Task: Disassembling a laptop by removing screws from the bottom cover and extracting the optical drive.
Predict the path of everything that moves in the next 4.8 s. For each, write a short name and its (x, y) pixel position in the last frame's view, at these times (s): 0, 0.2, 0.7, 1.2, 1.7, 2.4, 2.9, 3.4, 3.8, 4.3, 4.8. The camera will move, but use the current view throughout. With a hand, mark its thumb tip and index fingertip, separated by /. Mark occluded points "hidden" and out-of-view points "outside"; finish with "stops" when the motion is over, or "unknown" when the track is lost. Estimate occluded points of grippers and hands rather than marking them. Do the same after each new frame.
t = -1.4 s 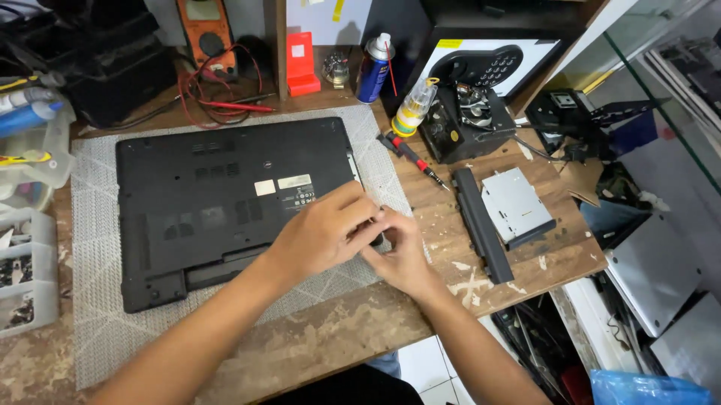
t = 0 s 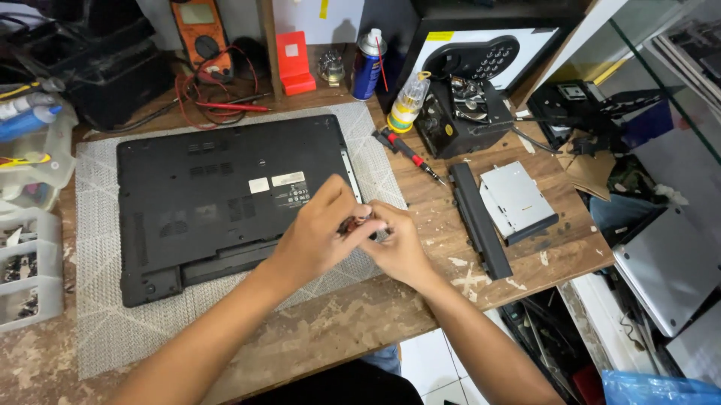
orange and black precision screwdriver: (356, 224) (355, 222) (355, 225) (358, 222) (362, 221) (355, 221) (350, 211) (366, 156) (321, 135) (323, 143) (360, 136)
left hand: (373, 221)/(363, 217) (367, 235)/(377, 222) (358, 231)/(364, 223) (363, 233)/(368, 225) (364, 228)/(369, 223) (373, 226)/(361, 216) (367, 229)/(363, 193) (318, 204)/(316, 210) (284, 165)/(274, 179) (267, 155)/(269, 156) (226, 139)/(204, 130)
right hand: (350, 236)/(356, 231) (353, 238)/(343, 233) (347, 235)/(340, 235) (341, 238)/(339, 237) (352, 243)/(345, 238) (352, 239)/(354, 230) (351, 236)/(345, 228) (354, 167)/(363, 145) (299, 151)/(309, 139) (312, 141)/(312, 145) (369, 116)/(363, 130)

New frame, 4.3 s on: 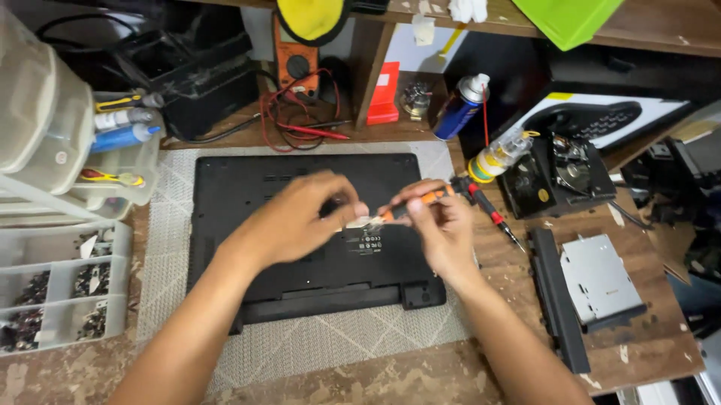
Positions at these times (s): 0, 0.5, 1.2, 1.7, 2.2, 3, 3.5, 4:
black laptop: (314, 236) (316, 237) (303, 296) stops
orange and black precision screwdriver: (419, 201) (444, 184) (448, 245) (451, 217) (447, 218) (462, 228) (449, 229) (439, 228)
left hand: (362, 211)/(359, 207) (308, 170)/(284, 154) (308, 217)/(282, 216) (397, 255)/(400, 204) (408, 230)/(418, 204) (446, 220)/(482, 224) (452, 222)/(469, 222) (437, 222)/(461, 217)
right hand: (409, 198)/(405, 199) (459, 165)/(448, 178) (460, 221)/(448, 237) (425, 221)/(433, 208) (423, 225)/(427, 208) (423, 232)/(440, 230) (424, 224)/(441, 230) (425, 235)/(428, 223)

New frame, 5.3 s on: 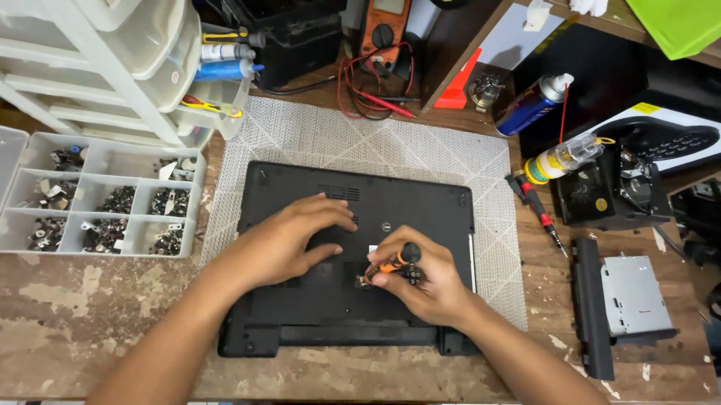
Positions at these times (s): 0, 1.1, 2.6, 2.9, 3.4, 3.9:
orange and black precision screwdriver: (390, 264) (431, 206) (426, 203) (415, 212) (415, 209) (411, 216)
left hand: (337, 249)/(351, 231) (351, 263)/(358, 232) (395, 255)/(390, 206) (379, 227)/(399, 178) (421, 216)/(435, 208) (437, 223)/(412, 217)
right hand: (370, 275)/(370, 260) (428, 203)/(426, 204) (418, 201)/(419, 197) (395, 214)/(402, 212) (392, 212)/(397, 215) (395, 227)/(404, 226)

